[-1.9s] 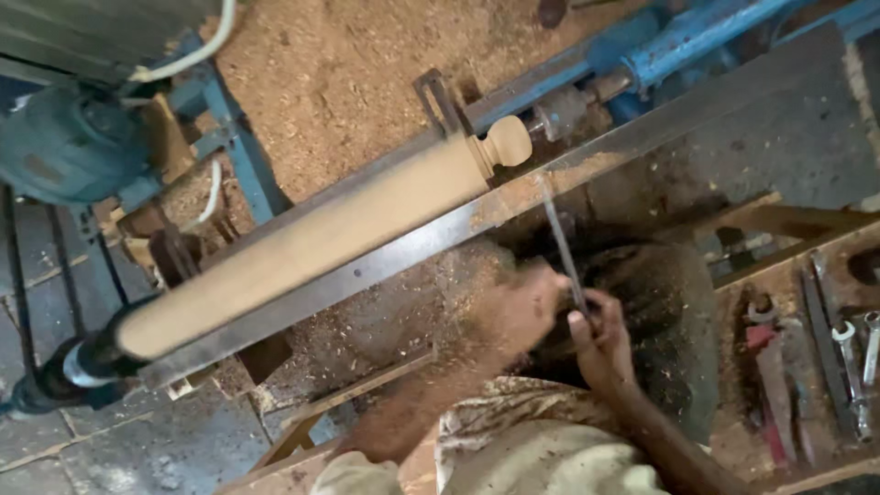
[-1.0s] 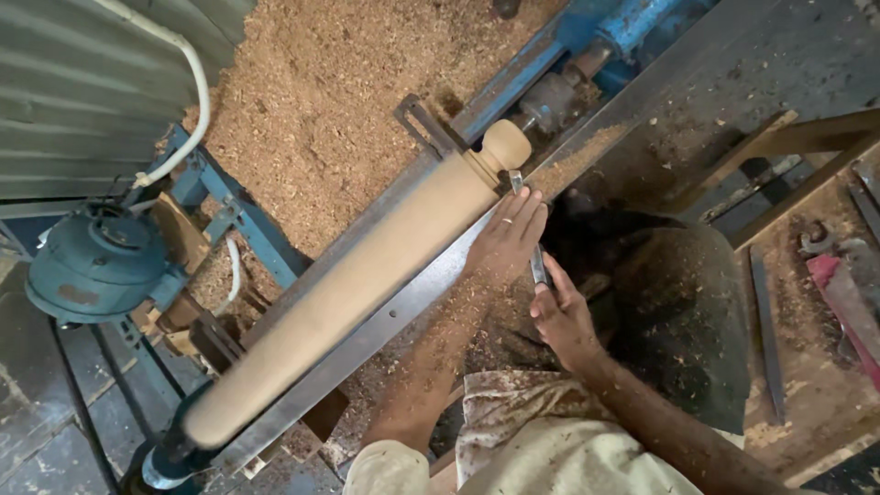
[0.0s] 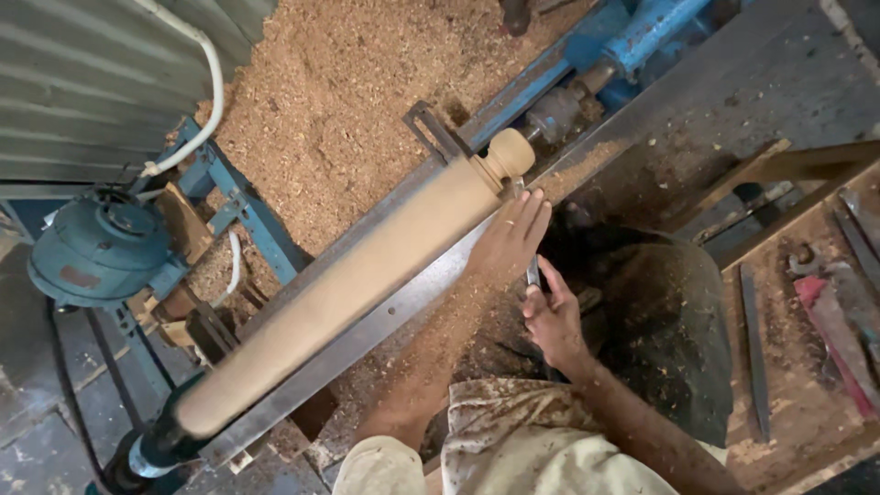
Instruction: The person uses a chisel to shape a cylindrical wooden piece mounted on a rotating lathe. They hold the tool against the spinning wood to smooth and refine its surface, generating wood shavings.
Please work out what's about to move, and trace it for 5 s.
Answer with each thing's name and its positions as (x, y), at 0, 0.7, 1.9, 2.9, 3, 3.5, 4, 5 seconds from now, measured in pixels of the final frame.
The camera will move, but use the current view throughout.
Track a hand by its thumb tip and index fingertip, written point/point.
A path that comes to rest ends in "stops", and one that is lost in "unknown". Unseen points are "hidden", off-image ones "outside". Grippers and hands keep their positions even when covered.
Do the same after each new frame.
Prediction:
narrow steel chisel: (532, 272) (528, 270) (583, 237) (557, 253) (552, 256) (580, 244) (600, 221) (571, 248)
left hand: (531, 239)/(543, 201) (530, 240)/(542, 208) (544, 227)/(559, 194) (541, 228)/(547, 197) (540, 228)/(545, 198) (548, 224)/(555, 194) (547, 223)/(568, 185) (545, 220)/(551, 191)
right hand: (529, 288)/(533, 259) (522, 284)/(531, 254) (595, 262)/(584, 231) (562, 279)/(560, 248) (554, 281)/(554, 249) (590, 266)/(580, 238) (618, 242)/(603, 213) (578, 272)/(570, 242)

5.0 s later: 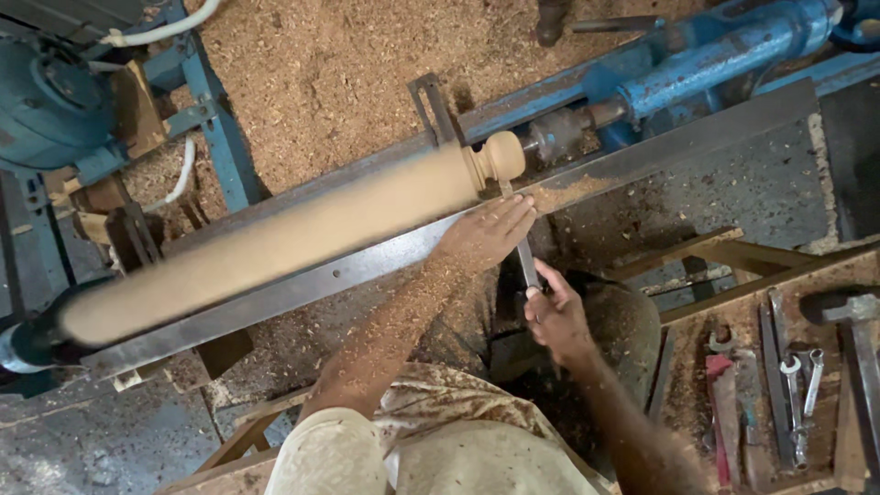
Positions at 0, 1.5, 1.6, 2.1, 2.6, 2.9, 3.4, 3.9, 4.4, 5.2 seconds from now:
narrow steel chisel: (529, 269) (496, 277) (502, 278) (535, 269) (553, 259) (562, 255) (573, 246) (553, 257) (531, 274) (506, 289)
left hand: (514, 235)/(530, 210) (504, 240)/(521, 213) (504, 238)/(519, 214) (512, 238)/(533, 215) (511, 239)/(541, 212) (511, 241)/(544, 212) (513, 236)/(552, 210) (517, 237)/(540, 212) (513, 237)/(531, 211) (499, 253)/(513, 229)
right hand: (528, 294)/(531, 263) (490, 290)/(500, 265) (497, 291)/(506, 266) (534, 291)/(536, 262) (559, 286)/(554, 255) (569, 279)/(563, 246) (586, 271)/(578, 240) (561, 285)/(556, 254) (529, 294)/(532, 265) (506, 296)/(515, 268)

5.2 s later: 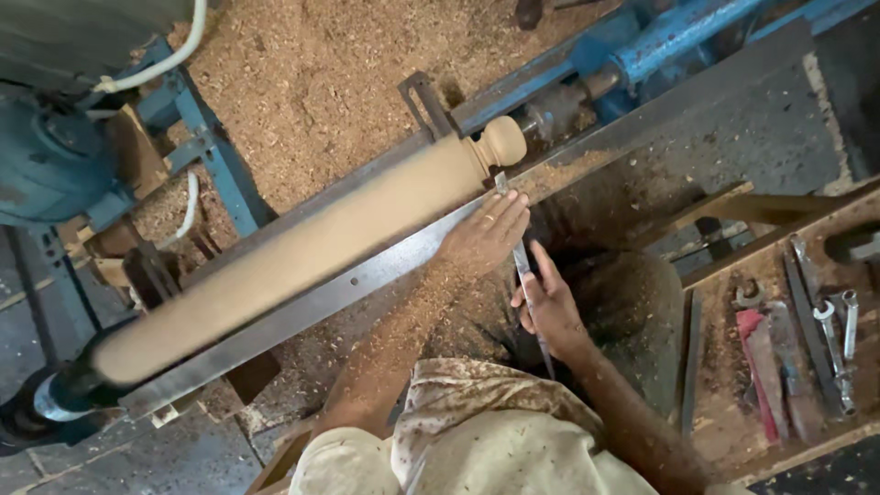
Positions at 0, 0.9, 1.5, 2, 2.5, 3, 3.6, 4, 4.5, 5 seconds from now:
narrow steel chisel: (524, 272) (514, 267) (512, 273) (502, 269) (503, 267) (528, 263) (601, 214) (597, 194) (589, 216) (578, 223)
left hand: (512, 237)/(523, 210) (513, 232)/(522, 204) (510, 244)/(525, 214) (504, 237)/(520, 203) (509, 235)/(522, 200) (518, 227)/(530, 199) (562, 206)/(588, 176) (568, 195)/(578, 161) (582, 202)/(571, 175) (574, 206)/(566, 178)
right hand: (525, 279)/(530, 250) (510, 275)/(514, 242) (505, 276)/(501, 263) (493, 268)/(506, 237) (491, 265)/(505, 234) (523, 263)/(526, 232) (602, 222)/(597, 218) (609, 202)/(589, 176) (595, 229)/(582, 199) (582, 236)/(575, 207)

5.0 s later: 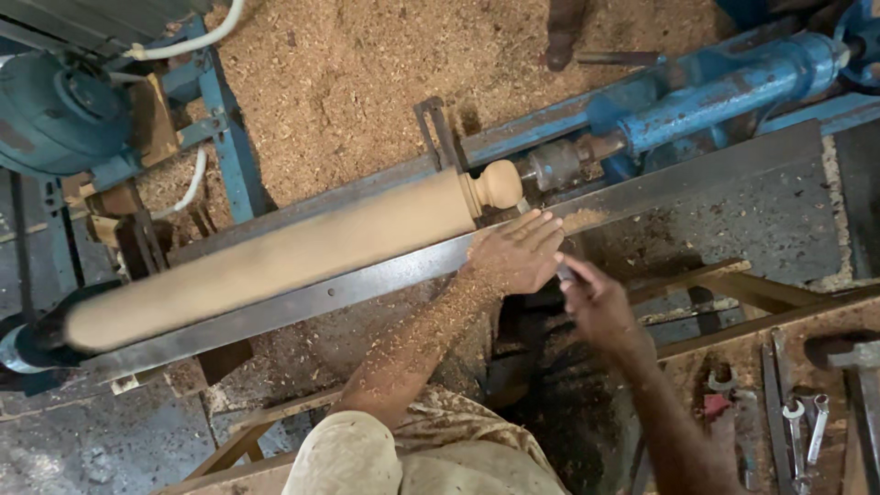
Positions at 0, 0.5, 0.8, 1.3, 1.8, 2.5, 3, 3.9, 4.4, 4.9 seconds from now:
narrow steel chisel: (564, 272) (590, 237) (599, 220) (596, 227) (588, 251) (536, 298) (669, 302) (673, 449) stops
wide flat-bladed chisel: (746, 447) (746, 447) (746, 447) (746, 447) (746, 447) (746, 447) (746, 447) (752, 440) (579, 260) (589, 211)
left hand: (560, 257)/(558, 228) (559, 257)/(573, 212) (557, 252)/(574, 201) (559, 251)/(571, 207) (565, 251)/(566, 214) (543, 252)/(547, 227) (538, 358)/(540, 327) (522, 397)/(524, 371) (535, 301)/(576, 278) (549, 258)/(587, 236)
right hand: (563, 288)/(563, 257) (601, 252)/(589, 227) (609, 233)/(591, 210) (608, 243)/(588, 217) (590, 267)/(582, 239) (523, 295)/(530, 269) (651, 370)/(670, 344) (744, 460)/(745, 478) (612, 325)/(606, 300) (617, 242)/(624, 220)

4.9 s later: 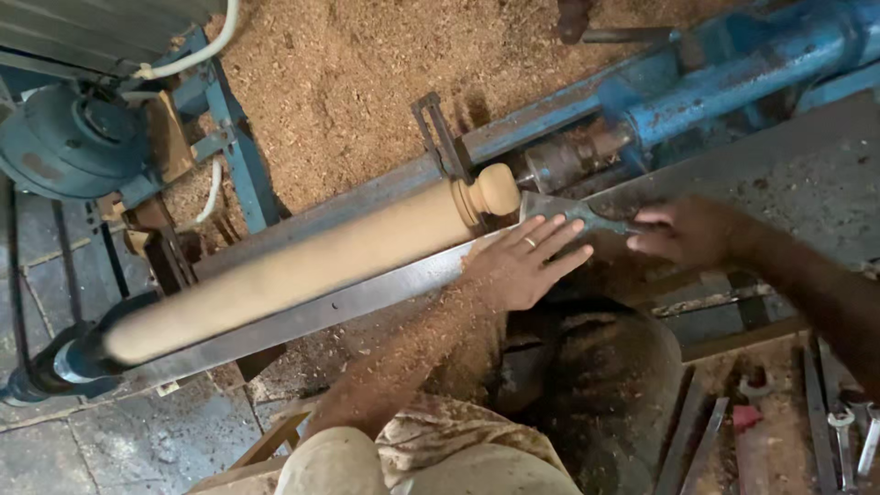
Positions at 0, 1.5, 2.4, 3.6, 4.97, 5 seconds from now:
wide flat-bladed chisel: (588, 219) (511, 312) (550, 279) (499, 302) (507, 307) (507, 303)
left hand: (549, 268)/(588, 245) (524, 282)/(532, 255) (532, 282)/(547, 250) (522, 278)/(532, 247) stops
right hand: (627, 245)/(637, 218) (508, 332)/(521, 321) (569, 311)/(569, 273) (498, 318)/(512, 285) (511, 318)/(521, 280) (511, 315)/(521, 278)

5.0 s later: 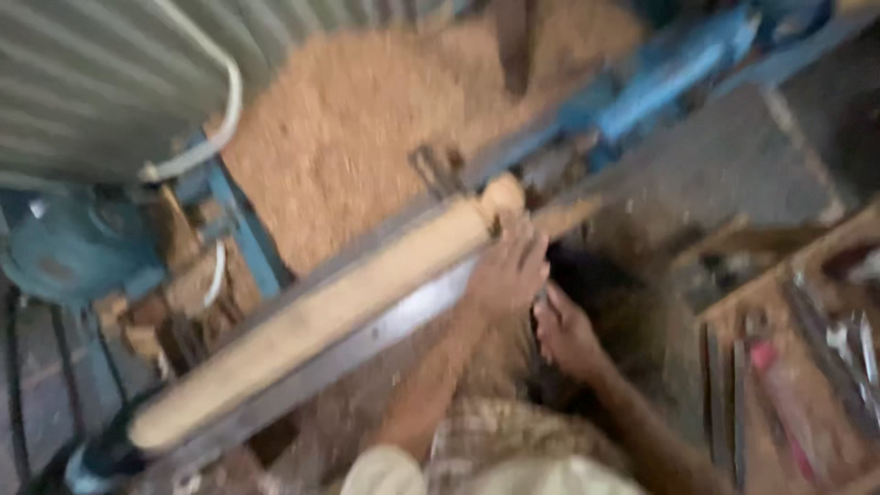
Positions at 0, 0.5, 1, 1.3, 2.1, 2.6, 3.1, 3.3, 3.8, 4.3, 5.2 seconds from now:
wide flat-bladed chisel: (538, 286) (532, 289) (525, 288) (524, 287) (560, 263) (597, 268) (720, 332) (748, 410) (774, 419) stops
red sandpaper strip: (784, 406) (784, 406) (784, 406) (784, 406) (784, 406) (784, 406) (784, 406) (784, 406) (857, 389) (704, 329) (520, 133)
left hand: (544, 267)/(540, 232) (541, 273)/(543, 241) (537, 269)/(539, 235) (534, 266)/(540, 237) (547, 277)/(555, 238) (579, 292)/(590, 254) (555, 380)/(551, 365) (575, 412)/(564, 402) (624, 399)/(616, 380) (681, 279)/(684, 263) (534, 160)/(532, 152)
right hand: (539, 305)/(538, 274) (531, 311)/(531, 283) (518, 313)/(525, 284) (517, 315)/(524, 289) (574, 296)/(566, 266) (609, 306)/(612, 268) (704, 368)/(710, 360) (725, 463)/(735, 434) (814, 411)/(824, 406) (703, 298)/(657, 289) (554, 194)/(545, 202)

